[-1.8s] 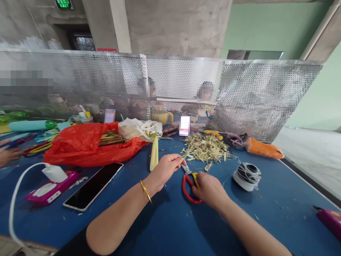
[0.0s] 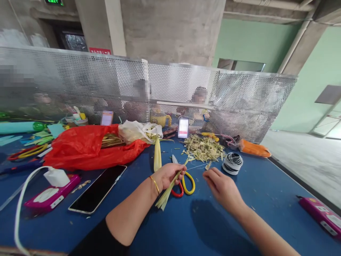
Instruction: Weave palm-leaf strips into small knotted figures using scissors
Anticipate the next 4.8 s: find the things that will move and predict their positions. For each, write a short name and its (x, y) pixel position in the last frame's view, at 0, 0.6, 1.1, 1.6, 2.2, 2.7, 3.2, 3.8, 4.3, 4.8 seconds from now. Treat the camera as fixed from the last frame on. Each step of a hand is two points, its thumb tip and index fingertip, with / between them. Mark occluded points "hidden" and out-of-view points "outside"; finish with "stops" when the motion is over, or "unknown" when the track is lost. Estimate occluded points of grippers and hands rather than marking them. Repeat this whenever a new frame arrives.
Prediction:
bundle of pale green palm-leaf strips: (172, 185) (166, 176) (166, 177) (167, 179) (170, 181) (176, 185) (173, 182) (197, 179) (197, 171) (190, 162)
scissors with red and yellow handles: (182, 179) (186, 187) (227, 202) (214, 184) (223, 191) stops
left hand: (186, 166)/(185, 170) (178, 159)/(178, 162) (179, 159)/(178, 163) (181, 162)/(180, 165) (187, 163)/(185, 168) (189, 164)/(189, 168) (192, 169)/(190, 174) (196, 178)/(197, 187) (197, 171)/(199, 179) (191, 162)/(192, 167)
right hand: (206, 179)/(202, 181) (197, 194)/(191, 178) (227, 196)/(219, 196) (208, 175)/(207, 180) (192, 174)/(188, 166) (200, 160)/(200, 168) (202, 160)/(205, 168) (201, 166)/(206, 172) (200, 167)/(204, 169) (192, 169)/(194, 176)

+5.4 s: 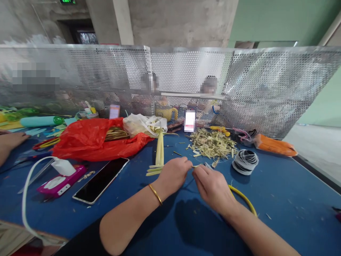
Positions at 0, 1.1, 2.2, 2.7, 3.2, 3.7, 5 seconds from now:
bundle of pale green palm-leaf strips: (159, 169) (159, 172) (160, 170) (174, 186) (158, 176) (170, 189) (176, 188)
left hand: (190, 168)/(190, 175) (189, 164)/(190, 168) (191, 172)/(192, 176) (198, 164)/(194, 169) (192, 172)/(193, 177) (198, 164)/(196, 170) (196, 166)/(194, 171)
right hand: (197, 175)/(196, 183) (196, 175)/(200, 185) (200, 175)/(199, 183) (198, 167)/(200, 174) (199, 174)/(198, 181) (198, 166)/(200, 174) (194, 168)/(198, 176)

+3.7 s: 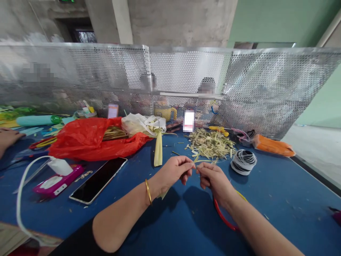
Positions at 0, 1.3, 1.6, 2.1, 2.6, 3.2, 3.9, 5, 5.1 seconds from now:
bundle of pale green palm-leaf strips: (168, 188) (174, 187) (177, 190) (180, 191) (181, 191) (180, 193) (178, 196) stops
left hand: (197, 164)/(195, 170) (195, 166)/(193, 171) (192, 168)/(192, 169) (189, 167)/(191, 169) (190, 168)/(193, 170) (197, 168)/(193, 169) (194, 169)/(196, 173) (193, 167)/(193, 170) (192, 166)/(192, 170)
right hand: (196, 166)/(198, 173) (193, 168)/(197, 176) (197, 170)/(194, 169) (189, 176)/(190, 183) (185, 177)/(187, 183) (196, 170)/(198, 172) (194, 168)/(195, 173) stops

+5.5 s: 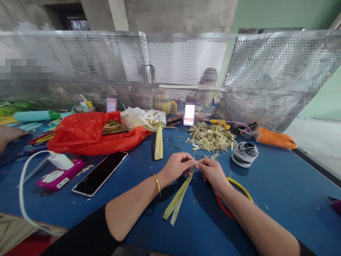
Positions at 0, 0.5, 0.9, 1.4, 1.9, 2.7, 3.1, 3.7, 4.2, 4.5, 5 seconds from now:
bundle of pale green palm-leaf strips: (182, 192) (182, 200) (182, 201) (181, 201) (181, 199) (182, 197) (178, 190) (184, 190) (184, 190) (182, 186) (182, 190)
left hand: (199, 161)/(195, 166) (199, 168)/(192, 172) (196, 170)/(198, 177) (197, 170)/(197, 176) (197, 167)/(196, 170) (195, 172)/(194, 169) (188, 166)/(192, 166) (193, 164)/(193, 166) (191, 162)/(192, 164) (183, 161)/(181, 164) (188, 157)/(186, 160)
right hand: (194, 162)/(195, 167) (200, 172)/(201, 178) (196, 162)/(196, 169) (195, 161)/(195, 166) (191, 173)/(194, 176) (195, 171)/(187, 164) (197, 168)/(190, 166) (194, 167)/(194, 171) (197, 164)/(198, 167) (200, 165)/(201, 169) (193, 163)/(195, 166)

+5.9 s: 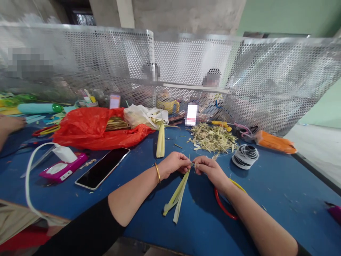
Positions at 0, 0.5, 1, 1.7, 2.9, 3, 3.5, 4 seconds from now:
bundle of pale green palm-leaf strips: (181, 189) (183, 193) (184, 191) (182, 190) (181, 187) (185, 189) (187, 187) (185, 183)
left hand: (195, 163)/(190, 165) (198, 167)/(195, 170) (196, 163)/(194, 165) (195, 167)/(193, 165) (194, 163)/(192, 164) (194, 164)/(192, 165) (193, 161)/(193, 164) (187, 158)/(185, 162)
right hand: (196, 167)/(196, 168) (198, 163)/(193, 156) (195, 164)/(196, 167) (198, 164)/(195, 156) (195, 165)/(189, 164) (194, 166)/(190, 165) (196, 163)/(195, 167) (200, 161)/(200, 166)

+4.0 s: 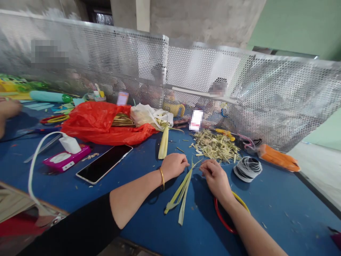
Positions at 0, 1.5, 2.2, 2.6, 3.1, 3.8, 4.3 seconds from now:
bundle of pale green palm-leaf strips: (184, 188) (185, 191) (184, 185) (180, 178) (190, 141) (185, 129) (184, 130)
scissors with red and yellow handles: (225, 204) (225, 204) (225, 204) (225, 204) (220, 192) (217, 149) (210, 154)
left hand: (188, 164)/(186, 167) (193, 162)/(190, 167) (205, 166)/(202, 173) (206, 159)/(195, 163) (204, 140)/(198, 144) (193, 131)/(191, 134) (189, 131)/(187, 136)
right hand: (202, 168)/(201, 173) (196, 169)/(197, 174) (208, 163)/(206, 166) (201, 169)/(203, 174) (235, 210)/(224, 188) (217, 149)/(211, 147) (221, 143)/(200, 150)

